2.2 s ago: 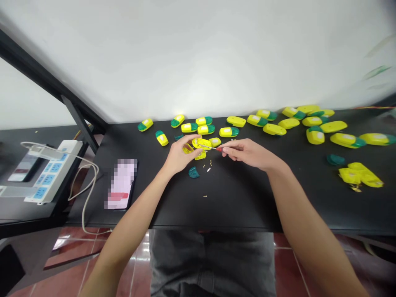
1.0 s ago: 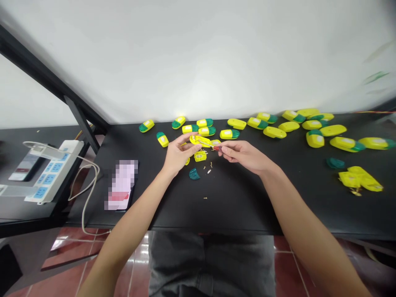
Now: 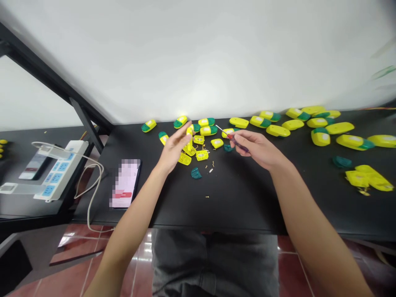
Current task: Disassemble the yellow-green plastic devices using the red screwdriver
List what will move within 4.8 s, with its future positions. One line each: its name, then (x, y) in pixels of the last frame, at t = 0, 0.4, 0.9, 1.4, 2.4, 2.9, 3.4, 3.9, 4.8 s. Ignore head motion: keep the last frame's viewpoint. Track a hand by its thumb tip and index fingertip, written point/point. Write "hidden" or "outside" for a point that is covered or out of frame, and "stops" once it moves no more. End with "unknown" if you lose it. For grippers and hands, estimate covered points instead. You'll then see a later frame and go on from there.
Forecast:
red screwdriver: (231, 137) (222, 142) (222, 145) (222, 145) (223, 149) (223, 143) (224, 146) (224, 144) (225, 140)
long yellow device casing: (190, 132) (192, 134) (200, 140) (200, 142) (199, 144) (200, 143) (200, 144) (200, 142) (200, 141)
left hand: (191, 135)/(194, 123) (193, 137)/(195, 125) (204, 148)/(204, 134) (204, 148)/(205, 133) (203, 150)/(207, 137) (203, 150)/(204, 136) (204, 150)/(206, 135) (204, 148)/(205, 135) (202, 147)/(203, 134)
right hand: (232, 136)/(229, 142) (225, 144)/(219, 147) (223, 145)/(216, 147) (224, 145)/(217, 148) (223, 147)/(234, 163) (227, 144)/(218, 145) (226, 148)/(221, 151) (226, 143)/(230, 157) (225, 143)/(221, 143)

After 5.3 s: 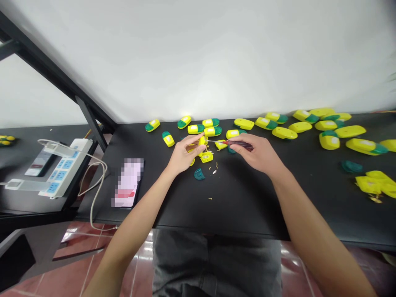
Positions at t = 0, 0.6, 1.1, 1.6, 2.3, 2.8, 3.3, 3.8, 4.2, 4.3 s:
red screwdriver: (230, 142) (230, 143) (229, 145) (231, 147) stops
long yellow device casing: (204, 141) (204, 143) (204, 144) (205, 145) (206, 147) stops
left hand: (206, 148)/(207, 135) (208, 149)/(209, 135) (208, 150)/(210, 136) (210, 152)/(211, 138) (211, 153)/(213, 139) stops
right hand: (229, 147)/(226, 145) (230, 146)/(228, 147) (231, 148)/(231, 155) (231, 151)/(229, 151) (231, 154)/(227, 153) (231, 156)/(227, 154) (231, 154)/(230, 153) (231, 154)/(229, 152) (230, 158)/(227, 154) (232, 153)/(225, 152)

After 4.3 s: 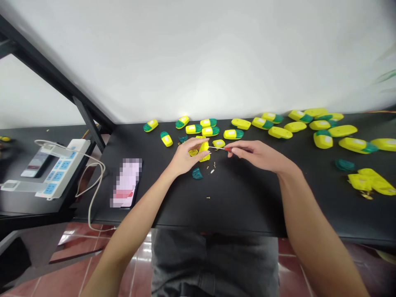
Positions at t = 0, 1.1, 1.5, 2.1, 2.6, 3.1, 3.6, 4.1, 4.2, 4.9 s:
long yellow device casing: (204, 148) (197, 144) (200, 144) (202, 142) (204, 148) stops
left hand: (210, 153)/(211, 141) (201, 142)/(205, 134) (203, 143)/(208, 135) (205, 148)/(208, 135) (209, 155)/(212, 142) (208, 150)/(208, 139) stops
right hand: (229, 152)/(223, 151) (230, 152)/(226, 154) (226, 150)/(218, 147) (228, 150)/(219, 147) (229, 148)/(242, 163) (227, 144)/(221, 146) (228, 147)/(223, 148) (228, 146)/(227, 149) (228, 147)/(227, 145) (230, 146)/(229, 153)

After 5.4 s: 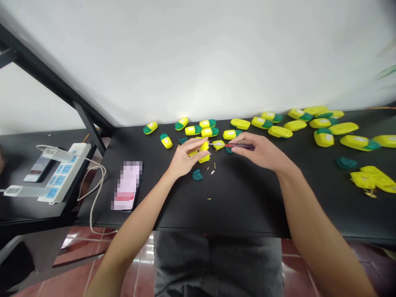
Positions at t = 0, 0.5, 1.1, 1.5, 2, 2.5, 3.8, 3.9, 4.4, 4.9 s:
red screwdriver: (230, 145) (230, 146) (232, 147) (231, 146) (233, 147) (232, 148) (233, 153) (233, 152) (228, 146) (225, 150)
long yellow device casing: (204, 147) (205, 148) (207, 148) (206, 148) (207, 149) (207, 149) (204, 172) stops
left hand: (209, 155)/(210, 140) (210, 156)/(212, 141) (211, 156)/(213, 141) (212, 156)/(213, 141) (212, 156)/(213, 141) (212, 157)/(214, 142) (215, 159)/(215, 159) (215, 159)/(214, 158) (215, 164)/(214, 165) (216, 167)/(212, 168)
right hand: (230, 149)/(229, 147) (231, 147)/(230, 153) (231, 151)/(229, 150) (233, 148)/(229, 153) (232, 152)/(228, 149) (233, 150)/(227, 149) (236, 156)/(229, 154) (236, 155)/(229, 153) (213, 161)/(234, 157) (213, 167)/(227, 163)

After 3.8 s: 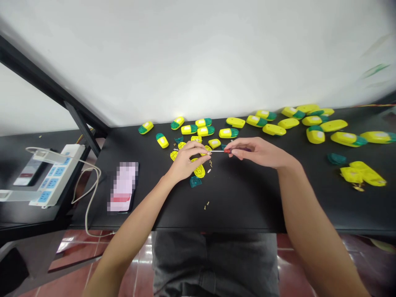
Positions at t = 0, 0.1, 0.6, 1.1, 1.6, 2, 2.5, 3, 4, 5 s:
red screwdriver: (228, 151) (228, 150) (223, 145) (220, 148) (221, 151) (220, 150) (220, 151) (219, 153) (221, 148) (202, 198)
small dark circuit board: hidden hidden (209, 157) (209, 160) (212, 163) (213, 162) (212, 163) (212, 165) (210, 166) (177, 141)
left hand: (210, 158)/(211, 157) (210, 158)/(210, 156) (211, 162)/(210, 163) (212, 166)/(208, 167) (214, 167)/(212, 168) (214, 167)/(212, 170) (213, 167)/(211, 169) (213, 168)/(211, 169) (211, 167)/(210, 169) (182, 136)/(184, 138)
right hand: (231, 154)/(224, 153) (231, 153)/(224, 151) (209, 159)/(229, 155) (208, 165)/(223, 162) (212, 169)/(219, 166) (212, 168)/(220, 165) (212, 168)/(218, 166) (212, 169)/(220, 167) (216, 160)/(221, 160) (207, 211)/(206, 208)

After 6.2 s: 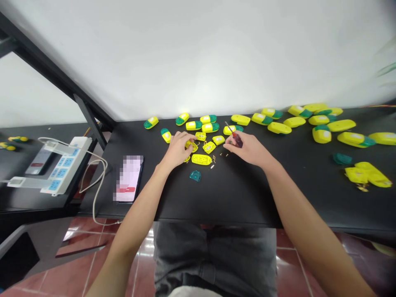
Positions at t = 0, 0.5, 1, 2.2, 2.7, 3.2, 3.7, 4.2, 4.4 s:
red screwdriver: (235, 135) (234, 135) (235, 136) hidden (237, 145) (234, 134) (228, 139) (228, 138) (225, 140)
right hand: (223, 146)/(238, 145) (224, 145)/(237, 145) (221, 146)/(237, 146) (216, 145)/(226, 146) (218, 145)/(229, 147) (217, 145)/(233, 146) (213, 149)/(229, 150) (215, 147)/(229, 150) (225, 137)/(227, 150)

